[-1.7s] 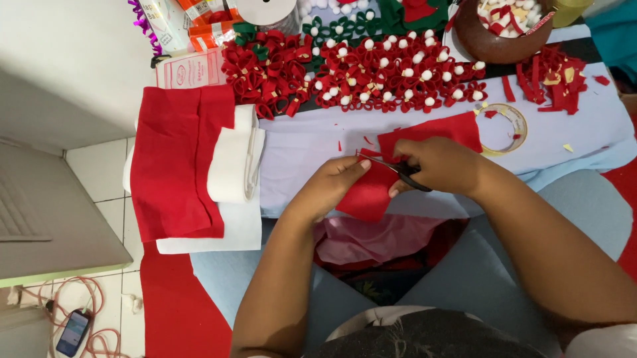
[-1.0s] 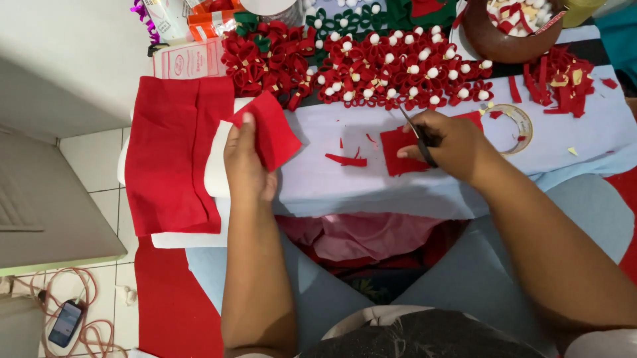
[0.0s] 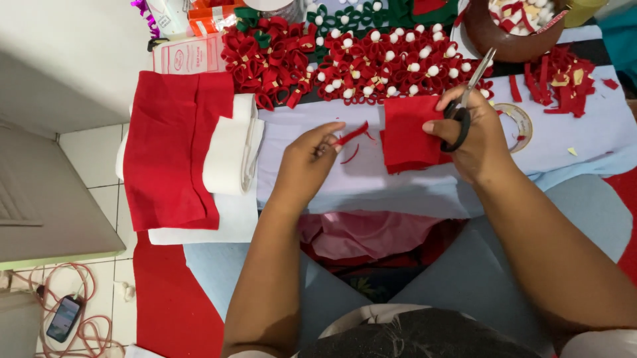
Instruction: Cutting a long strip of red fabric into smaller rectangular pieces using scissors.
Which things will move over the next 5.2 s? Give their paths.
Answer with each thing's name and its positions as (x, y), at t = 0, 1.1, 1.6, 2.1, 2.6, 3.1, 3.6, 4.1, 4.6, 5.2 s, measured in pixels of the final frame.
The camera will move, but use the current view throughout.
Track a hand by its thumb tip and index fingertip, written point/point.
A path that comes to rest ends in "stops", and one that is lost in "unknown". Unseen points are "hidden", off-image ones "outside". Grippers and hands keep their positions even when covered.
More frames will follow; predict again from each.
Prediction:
black-handled scissors: (464, 103) (472, 118) (428, 155) (398, 204) (378, 292) (388, 224) (381, 182) stops
small red fabric rectangle: (413, 130) (419, 145) (379, 143) (340, 126) (343, 138) (344, 139) (337, 141) stops
thin red fabric strip: (352, 134) (310, 130) (306, 139) stops
left hand: (336, 149)/(342, 127) (307, 135)/(314, 112) (382, 150)/(379, 140) (337, 141)/(305, 99) (337, 139)/(343, 137) (345, 145)/(336, 129) (334, 143)/(333, 134) (323, 138)/(335, 138) stops
right hand: (412, 126)/(432, 108) (429, 143)/(446, 121) (386, 159)/(405, 147) (379, 223)/(381, 189) (389, 320)/(367, 301) (370, 237)/(368, 207) (358, 194)/(362, 176) (358, 199)/(363, 181) stops

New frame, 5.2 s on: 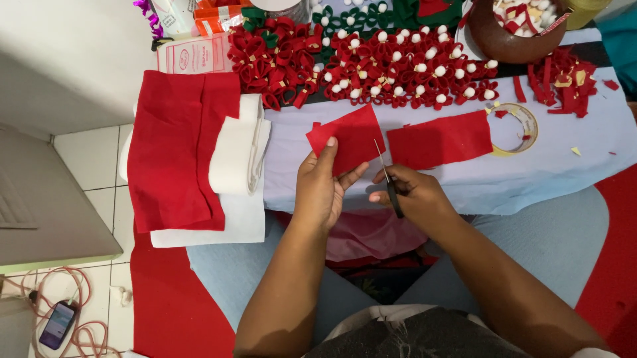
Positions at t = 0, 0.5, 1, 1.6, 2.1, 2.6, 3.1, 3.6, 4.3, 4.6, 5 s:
black-handled scissors: (389, 183) (392, 180) (393, 180) (401, 174) (402, 173) (401, 168) (358, 152) (364, 191) (387, 208) (399, 203) (399, 188)
small red fabric rectangle: (347, 139) (357, 143) (356, 144) (367, 150) (367, 150) (367, 152) (315, 141) (272, 135) (333, 143) (350, 147) (355, 144)
left hand: (334, 139)/(345, 139) (343, 143)/(356, 141) (343, 146)/(355, 143) (357, 150)/(368, 149) (356, 148)/(367, 147) (357, 149)/(369, 149) (305, 138)/(317, 133) (268, 140)/(240, 109) (322, 144)/(336, 127) (355, 154)/(344, 127) (365, 156)/(362, 133)
right hand: (369, 195)/(373, 180) (371, 192)/(378, 179) (373, 189)/(378, 180) (371, 180)/(383, 174) (371, 179)/(389, 184) (367, 169)/(391, 177) (338, 162)/(350, 159) (346, 208)/(343, 184) (375, 230)/(367, 183) (386, 213)/(387, 174) (388, 196)/(386, 174)

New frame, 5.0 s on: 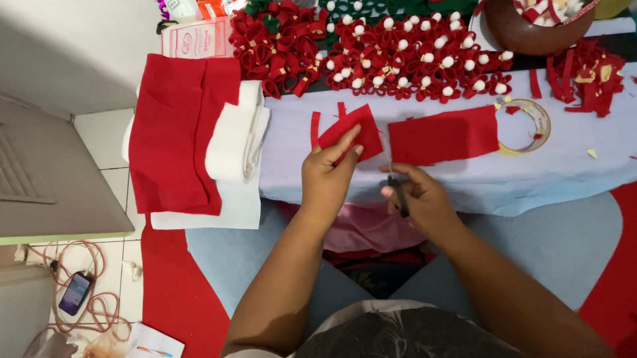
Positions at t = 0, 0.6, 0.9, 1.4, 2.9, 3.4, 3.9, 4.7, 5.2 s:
black-handled scissors: (395, 184) (396, 189) (395, 185) (394, 184) (398, 183) (401, 178) (404, 176) (392, 196) (389, 201)
small red fabric rectangle: (350, 136) (350, 137) (352, 139) (352, 139) (362, 145) (367, 149) (374, 156) (345, 135) (345, 137)
left hand: (360, 149)/(357, 125) (361, 154)/(354, 126) (364, 155)/(360, 126) (364, 156)/(359, 126) (370, 164)/(367, 134) (375, 168)/(374, 138) (381, 173)/(382, 143) (359, 149)/(352, 121) (356, 150)/(350, 122)
right hand: (382, 191)/(383, 168) (384, 198)/(385, 176) (384, 197)/(384, 176) (384, 197)/(384, 178) (385, 192)/(389, 172) (389, 186)/(394, 167) (390, 183)/(397, 165) (377, 201)/(380, 183) (376, 204)/(378, 186)

